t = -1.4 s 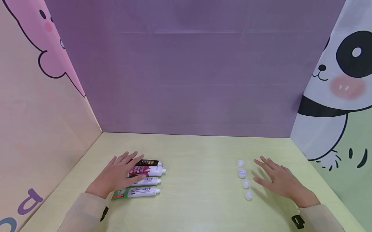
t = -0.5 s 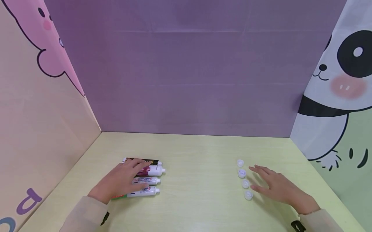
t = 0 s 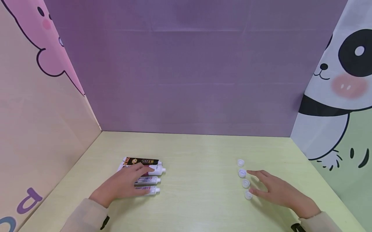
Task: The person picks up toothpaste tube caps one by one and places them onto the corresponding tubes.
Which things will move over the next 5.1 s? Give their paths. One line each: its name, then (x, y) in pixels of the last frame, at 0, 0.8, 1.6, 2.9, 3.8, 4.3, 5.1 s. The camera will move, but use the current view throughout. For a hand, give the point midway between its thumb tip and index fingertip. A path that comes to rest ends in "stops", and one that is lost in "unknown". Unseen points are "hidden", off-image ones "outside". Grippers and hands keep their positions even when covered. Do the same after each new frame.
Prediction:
green and white toothpaste tube: (139, 191) (140, 191) (144, 190) (159, 184) (171, 181) (177, 181) (184, 181)
white toothpaste cap: (248, 195) (248, 195) (249, 194) (245, 190) (233, 185) (227, 184) (219, 183)
left hand: (148, 179) (143, 190) (151, 189) (163, 184) (175, 182) (182, 181) (189, 181)
right hand: (242, 179) (241, 189) (241, 194) (238, 190) (226, 184) (221, 182) (214, 183)

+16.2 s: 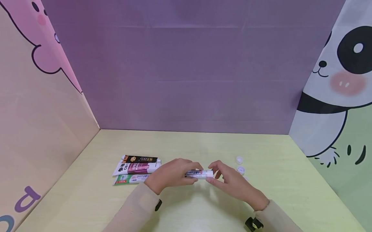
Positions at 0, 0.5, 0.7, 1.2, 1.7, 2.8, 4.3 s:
green and white toothpaste tube: (188, 174) (188, 174) (188, 174) (190, 173) (196, 172) (198, 180) (200, 193)
white toothpaste cap: (210, 174) (211, 174) (211, 175) (212, 174) (217, 173) (221, 182) (223, 194)
left hand: (194, 175) (194, 175) (194, 175) (195, 173) (186, 172) (181, 179) (181, 191)
right hand: (202, 172) (203, 174) (203, 175) (205, 176) (210, 175) (214, 183) (216, 194)

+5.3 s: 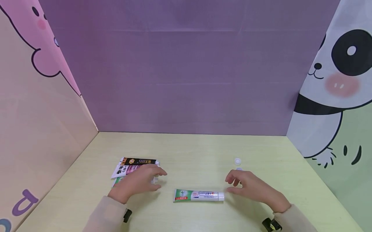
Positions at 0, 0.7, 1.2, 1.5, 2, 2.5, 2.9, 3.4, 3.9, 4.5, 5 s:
green and white toothpaste tube: (135, 181) (138, 180) (137, 182) (137, 182) (138, 182) (140, 178) (144, 175) (153, 174) (163, 173) (173, 174) (178, 174)
white toothpaste cap: hidden hidden (243, 181) (243, 181) (243, 181) (243, 181) (243, 182) (238, 179) (231, 178) (223, 177) (218, 177)
left hand: (159, 179) (142, 180) (143, 182) (143, 183) (144, 183) (147, 176) (150, 174) (158, 173) (168, 173) (179, 174) (183, 174)
right hand: (221, 185) (229, 178) (232, 178) (233, 179) (234, 181) (235, 181) (235, 180) (230, 178) (223, 177) (217, 177) (212, 176)

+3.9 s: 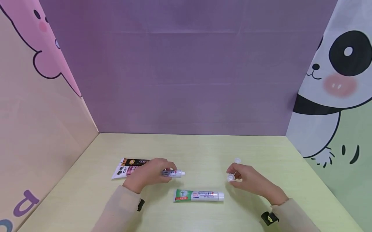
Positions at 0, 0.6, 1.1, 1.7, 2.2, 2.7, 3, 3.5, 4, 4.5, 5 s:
green and white toothpaste tube: (163, 173) (173, 174) (178, 174) (183, 175) (185, 175) stops
white toothpaste cap: (231, 178) (223, 177) (218, 177) (216, 176) (212, 176) (211, 176) stops
left hand: (168, 174) (179, 174) (183, 175) (187, 176) (190, 176) stops
right hand: (223, 177) (217, 177) (212, 177) (209, 176) (206, 176) (206, 177) (205, 177) (204, 175) (205, 174) (204, 171) (205, 176)

